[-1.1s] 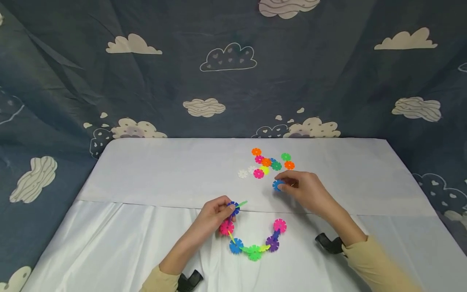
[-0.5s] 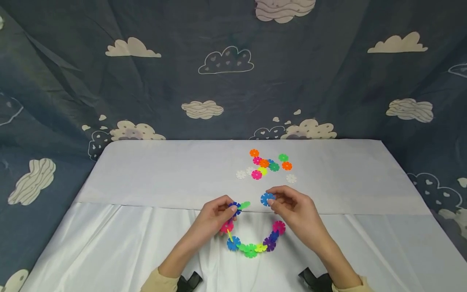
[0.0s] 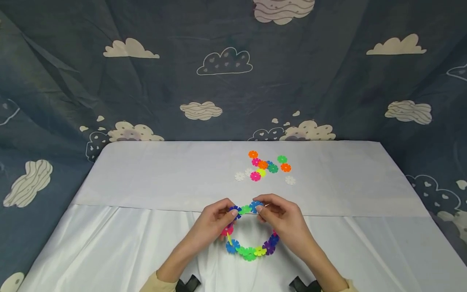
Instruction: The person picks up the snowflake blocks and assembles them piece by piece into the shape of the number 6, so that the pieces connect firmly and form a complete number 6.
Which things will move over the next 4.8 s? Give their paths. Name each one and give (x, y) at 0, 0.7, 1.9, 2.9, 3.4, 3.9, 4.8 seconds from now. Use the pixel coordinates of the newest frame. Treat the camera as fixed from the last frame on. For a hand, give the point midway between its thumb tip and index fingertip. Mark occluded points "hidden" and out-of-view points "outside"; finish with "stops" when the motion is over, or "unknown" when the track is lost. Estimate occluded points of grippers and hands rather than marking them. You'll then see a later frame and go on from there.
multicolored snowflake block chain: (233, 247) (233, 245) (241, 252) (235, 255) (237, 255) (238, 254) (241, 255)
light blue snowflake block: (256, 207) (255, 209) (246, 204) (238, 206) stops
white snowflake block: (290, 180) (290, 180) (290, 180) (290, 180) (292, 180) (290, 182) (278, 197)
right hand: (262, 204) (258, 208) (259, 203) (296, 178) (296, 181) (295, 183) (278, 197)

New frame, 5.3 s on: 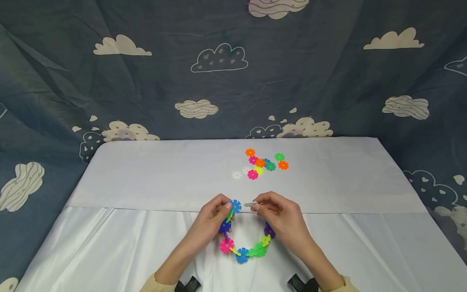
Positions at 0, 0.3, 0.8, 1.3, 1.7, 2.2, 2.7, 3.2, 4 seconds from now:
multicolored snowflake block chain: (242, 255) (243, 256) (245, 257) (247, 258) (248, 259) (243, 263) (251, 260) stops
white snowflake block: (250, 204) (249, 205) (250, 206) (248, 207) (248, 207) (246, 211) (247, 210) (241, 209) (239, 208)
right hand: (261, 205) (259, 205) (259, 205) (259, 206) (257, 207) (255, 210) (255, 209) (269, 190) (287, 164)

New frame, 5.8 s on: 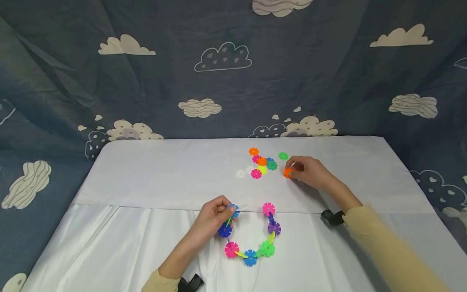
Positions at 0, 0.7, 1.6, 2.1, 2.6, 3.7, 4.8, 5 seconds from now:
multicolored snowflake block chain: (250, 258) (250, 258) (250, 258) (254, 260) (259, 261) (264, 261) stops
light blue snowflake block: (233, 212) (234, 211) (235, 212) (237, 216) (237, 219) (226, 228) stops
white snowflake block: (242, 207) (244, 207) (246, 207) (247, 213) (244, 213) (232, 218) stops
orange snowflake block: (288, 173) (281, 187) (261, 203) (257, 207) (252, 205) (237, 211) stops
teal green snowflake block: (272, 165) (272, 165) (272, 165) (272, 165) (272, 165) (272, 165) (276, 175) (274, 182)
right hand: (294, 171) (290, 185) (269, 200) (263, 206) (260, 204) (281, 176) (282, 173) (281, 181)

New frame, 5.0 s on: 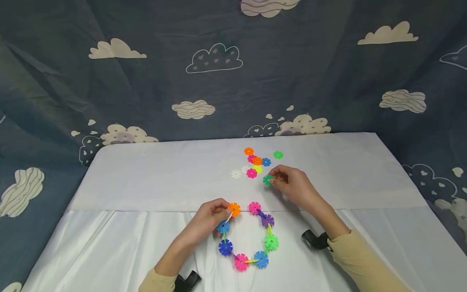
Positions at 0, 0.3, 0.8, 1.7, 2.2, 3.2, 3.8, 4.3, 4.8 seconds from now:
multicolored snowflake block chain: (261, 260) (261, 260) (262, 259) (264, 260) (263, 259) (257, 256) (261, 251) (261, 251) (254, 245)
teal green snowflake block: (268, 180) (264, 191) (246, 206) (245, 208) (241, 211) (240, 206) stops
right hand: (276, 180) (275, 190) (255, 207) (251, 209) (263, 199) (256, 201) (258, 203) (257, 205) (258, 199)

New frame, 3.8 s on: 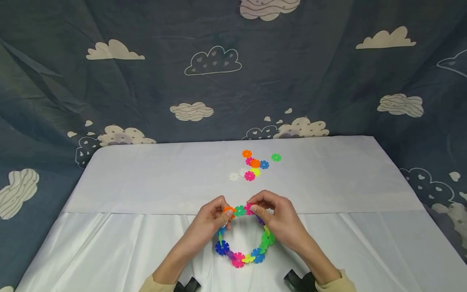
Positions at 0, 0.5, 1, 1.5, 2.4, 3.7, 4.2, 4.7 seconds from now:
multicolored snowflake block chain: (258, 255) (258, 255) (251, 249) (238, 229) (236, 225) (243, 225) stops
light blue snowflake block: (221, 231) (222, 231) (219, 226) (206, 213) (206, 211) (214, 216) (217, 219) (219, 221)
orange snowflake block: (229, 212) (229, 211) (229, 207) (224, 202) (224, 200) (231, 205) (235, 209) (236, 212)
teal green snowflake block: (240, 211) (240, 212) (240, 208) (234, 204) (236, 202) (243, 205) hidden hidden
light green snowflake block: (276, 157) (276, 157) (276, 157) (276, 157) (277, 158) (262, 202) (250, 208) (249, 211)
left hand: (239, 213) (239, 213) (239, 208) (234, 204) (234, 201) (242, 206) (245, 210) (248, 215)
right hand: (255, 207) (254, 208) (255, 202) (266, 187) (283, 158) (271, 200) (257, 203) (255, 207)

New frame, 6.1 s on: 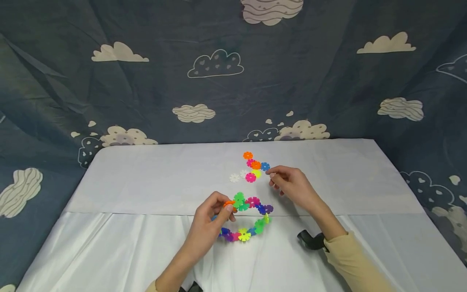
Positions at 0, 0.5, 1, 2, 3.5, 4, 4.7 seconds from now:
multicolored snowflake block chain: (252, 231) (253, 234) (252, 235) (252, 240) (253, 239) (255, 240) (250, 240)
light blue snowflake block: hidden hidden hidden (216, 219) (221, 223) (222, 223) (210, 233)
orange snowflake block: (229, 203) (228, 202) (228, 202) (232, 207) (236, 213) (229, 214) (219, 216)
teal green snowflake block: (243, 207) (240, 204) (241, 205) (245, 212) (249, 217) (245, 214) (227, 210)
light green snowflake block: (239, 199) (236, 198) (238, 199) (242, 204) (246, 210) (240, 208) (223, 205)
pink snowflake block: (250, 178) (250, 178) (259, 182) (267, 201) (252, 207) (245, 204) (227, 198)
left hand: (240, 205) (237, 204) (238, 204) (242, 209) (247, 215) (249, 204) (232, 199)
right hand: (273, 176) (258, 175) (267, 179) (275, 197) (258, 208) (257, 202) (255, 195)

